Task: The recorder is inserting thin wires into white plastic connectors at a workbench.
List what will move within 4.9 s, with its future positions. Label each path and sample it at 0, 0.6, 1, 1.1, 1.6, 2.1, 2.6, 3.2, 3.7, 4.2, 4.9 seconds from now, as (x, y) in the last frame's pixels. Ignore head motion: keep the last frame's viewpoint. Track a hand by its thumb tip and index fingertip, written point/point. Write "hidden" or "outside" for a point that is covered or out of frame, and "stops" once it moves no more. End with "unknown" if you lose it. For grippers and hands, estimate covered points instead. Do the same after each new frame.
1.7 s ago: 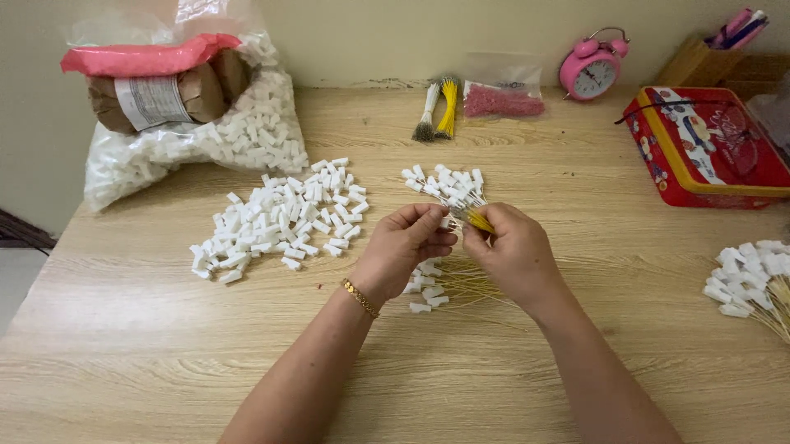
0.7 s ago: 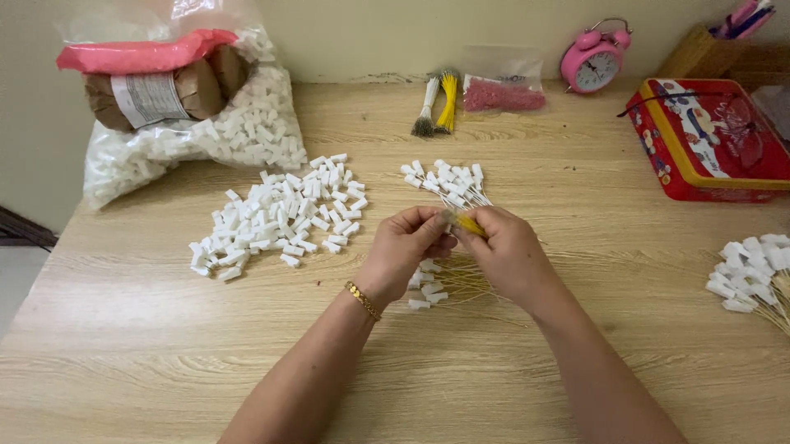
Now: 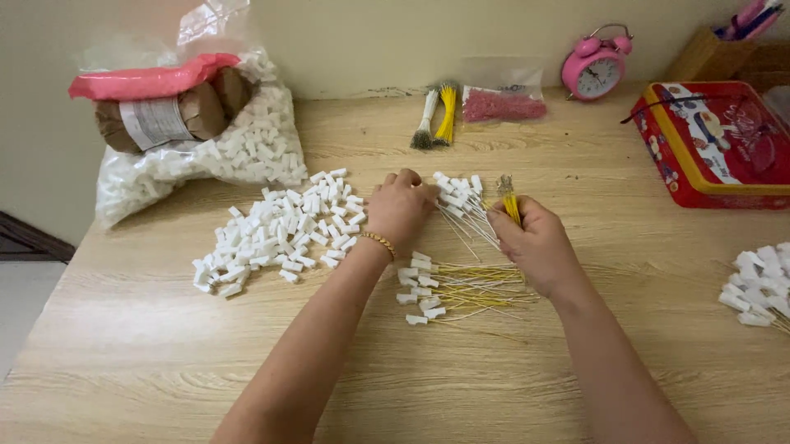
bundle of yellow wires: (510, 203) (489, 218) (478, 227) (479, 226) (474, 226) (468, 234) (472, 232) (478, 226) (546, 199) (530, 203) (478, 226)
white connector with wire: hidden (447, 222) (440, 230) (439, 230) (443, 235) (447, 239) (445, 240) (436, 245) hidden hidden hidden
left hand: (430, 206)/(434, 194) (442, 230)/(444, 216) (429, 229)/(435, 213) (428, 229)/(434, 212) (434, 232)/(437, 217) (437, 238)/(438, 229) (435, 239)/(435, 231) (429, 245)/(429, 235) (451, 217)/(454, 205) (453, 214)/(455, 207) (427, 214)/(434, 223)
right hand: (492, 214)/(492, 216) (470, 230)/(476, 239) (465, 238)/(466, 246) (465, 239)/(467, 248) (465, 243)/(467, 251) (461, 243)/(458, 248) (457, 244)/(463, 253) (475, 236)/(466, 245) (526, 200)/(523, 199) (506, 212)/(505, 215) (469, 235)/(469, 241)

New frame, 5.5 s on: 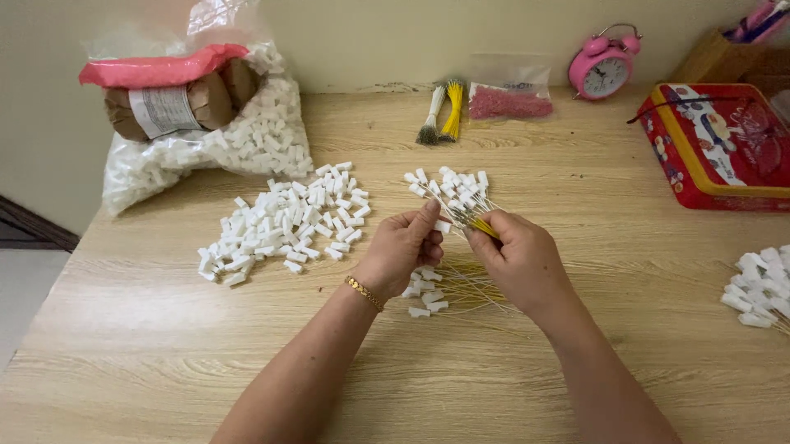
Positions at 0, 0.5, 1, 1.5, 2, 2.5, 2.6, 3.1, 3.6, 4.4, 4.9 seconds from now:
bundle of yellow wires: (481, 224) (476, 225) (469, 226) (554, 179) (535, 197) (500, 216) (495, 217) (491, 217) (504, 216) (485, 220) (532, 196)
white connector with wire: (442, 226) (443, 226) (453, 231) (436, 256) stops
white connector with wire: hidden hidden hidden hidden hidden (466, 223) (464, 225) (459, 226) (450, 221) (457, 225) (432, 241)
left hand: (434, 199)/(441, 225) (437, 199)/(443, 227) (447, 209)/(452, 233) (443, 222)/(437, 222) (462, 210)/(459, 199) (464, 226)/(460, 214) (461, 225)/(459, 218) (455, 219)/(456, 220) (440, 210)/(446, 204) (446, 210)/(451, 216) (435, 231)/(432, 233)
right hand: (471, 238)/(470, 235) (469, 236)/(469, 238) (464, 241)/(466, 239) (547, 182)/(534, 189) (511, 213)/(514, 212) (478, 231)/(480, 229) (475, 235)/(476, 229) (470, 232)/(473, 234) (480, 230)/(481, 230) (475, 235)/(477, 235) (517, 199)/(498, 207)

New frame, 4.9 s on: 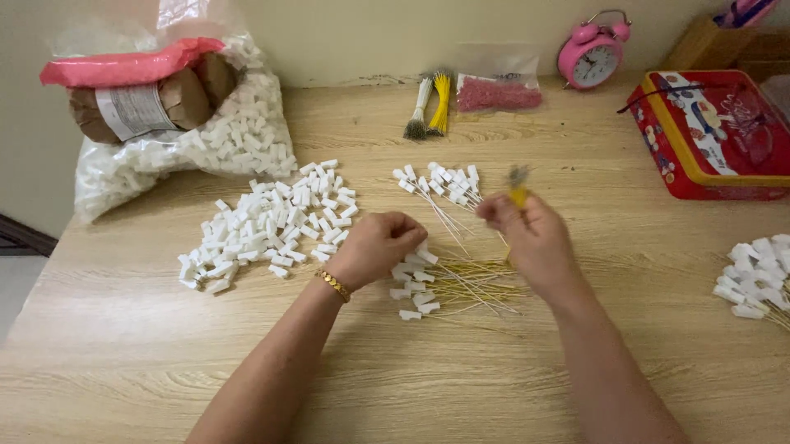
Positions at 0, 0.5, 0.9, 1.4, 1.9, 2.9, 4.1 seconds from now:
bundle of yellow wires: (518, 195) (511, 197) (503, 208) (487, 217) (481, 223) (477, 220) (498, 200)
white connector with wire: hidden hidden hidden (432, 217) (436, 226) (436, 224) (422, 251)
left hand: (423, 233)/(421, 235) (436, 193)/(441, 181) (435, 196)/(434, 190) (429, 212)/(428, 202) (427, 216)/(431, 210) (428, 212)/(432, 209) (415, 232)/(422, 224)
right hand: (503, 199)/(485, 207) (500, 204)/(497, 209) (480, 224)/(485, 220) (463, 228)/(464, 225) (457, 243)/(462, 235) (461, 236)/(464, 238) (487, 209)/(489, 206)

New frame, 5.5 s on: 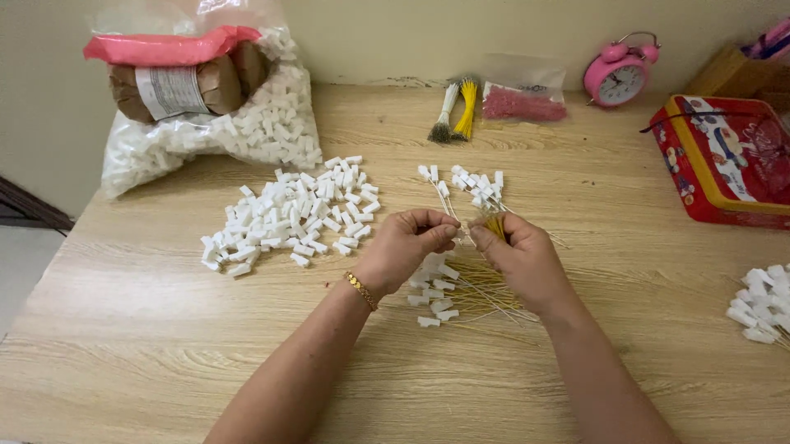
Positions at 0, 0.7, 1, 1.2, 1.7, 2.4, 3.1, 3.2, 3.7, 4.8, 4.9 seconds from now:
bundle of yellow wires: (494, 224) (505, 225) (499, 225) (498, 225) (491, 229) (525, 206) (514, 213) (513, 214) (499, 226) stops
white connector with wire: (443, 187) (443, 187) (443, 187) (443, 187) (443, 187) (443, 187) (456, 183) (457, 183) (473, 223) (465, 224) (461, 225)
left hand: (454, 231)/(455, 226) (445, 217)/(450, 216) (448, 222)/(453, 220) (448, 223)/(453, 220) (453, 223)/(456, 221) (434, 203)/(439, 197) (446, 189)/(449, 182) (451, 188)/(454, 180) (468, 225)/(469, 221) (458, 220)/(461, 212) (453, 216)/(454, 203)
right hand: (473, 232)/(476, 243) (483, 238)/(483, 235) (483, 231)/(484, 245) (483, 234)/(483, 249) (477, 238)/(483, 252) (512, 212)/(499, 209) (497, 219)/(498, 223) (494, 220)/(498, 225) (482, 233)/(483, 232) (478, 235)/(482, 241) (483, 236)/(485, 239)

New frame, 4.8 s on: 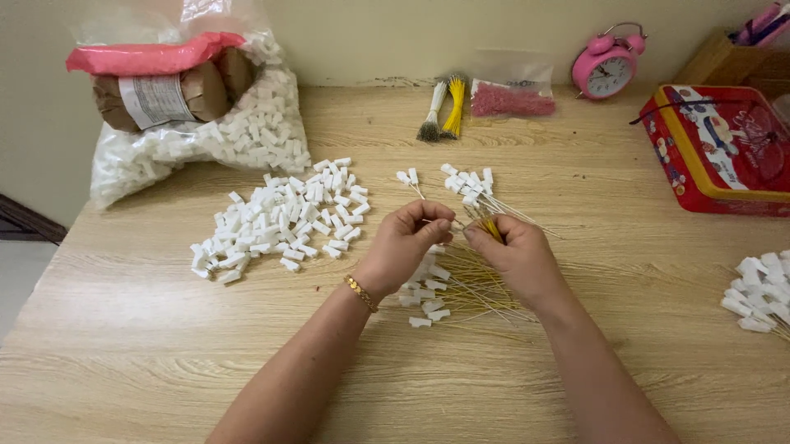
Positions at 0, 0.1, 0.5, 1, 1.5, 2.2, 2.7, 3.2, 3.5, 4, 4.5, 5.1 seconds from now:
bundle of yellow wires: (489, 224) (495, 225) (495, 226) (485, 230) (482, 228) (480, 224) (504, 212) (485, 228) (482, 232) (494, 227) (492, 229) (483, 231)
white connector with wire: (454, 226) (450, 226) (449, 224) (452, 232) (447, 231) (435, 227) (435, 227) hidden hidden hidden hidden hidden
white connector with wire: (402, 178) (402, 178) (402, 178) (402, 178) (402, 178) (402, 178) (407, 184) (438, 221) (447, 233) (446, 229) (447, 226) (455, 233)
left hand: (448, 222)/(450, 213) (443, 218)/(444, 205) (439, 214)/(438, 205) (441, 214)/(442, 213) (441, 213)/(438, 211) (417, 206)/(414, 205) (403, 190)/(404, 183) (431, 225)/(437, 209) (444, 232)/(444, 228) (444, 229)/(443, 214) (439, 226)/(440, 207) (446, 228)/(445, 213)
right hand: (468, 236)/(472, 241) (472, 236)/(475, 240) (474, 237)/(479, 236) (467, 238)/(471, 236) (469, 239)/(473, 240) (475, 236)/(468, 245) (490, 220)/(491, 229) (465, 238)/(469, 239) (462, 241)/(464, 243) (472, 238)/(475, 242) (473, 240)/(477, 235) (469, 241)/(471, 242)

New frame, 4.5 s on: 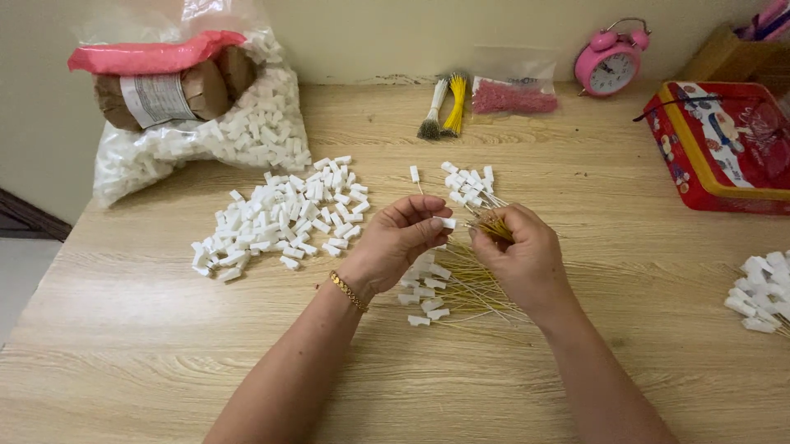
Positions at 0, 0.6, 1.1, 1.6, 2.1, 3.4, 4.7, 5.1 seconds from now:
bundle of yellow wires: (494, 226) (485, 228) (483, 231) (524, 205) (516, 216) (511, 222) (515, 207) (573, 188)
white connector with wire: (447, 222) (455, 230) (457, 239) (445, 223) (445, 223) hidden hidden hidden
white connector with wire: (413, 174) (413, 174) (413, 174) (420, 175) hidden (452, 220) (453, 234) (445, 242)
left hand: (441, 223)/(441, 203) (447, 224)/(446, 210) (452, 234)/(450, 218) (411, 179)/(427, 168) (404, 180)/(408, 168) (444, 210)/(451, 213) (455, 222)/(455, 227) (457, 201)/(466, 190)
right hand: (474, 237)/(478, 231) (471, 237)/(472, 239) (469, 242)/(475, 250) (509, 206)/(498, 214) (488, 226)/(493, 226) (483, 237)/(485, 232) (507, 213)/(496, 229) (564, 186)/(554, 192)

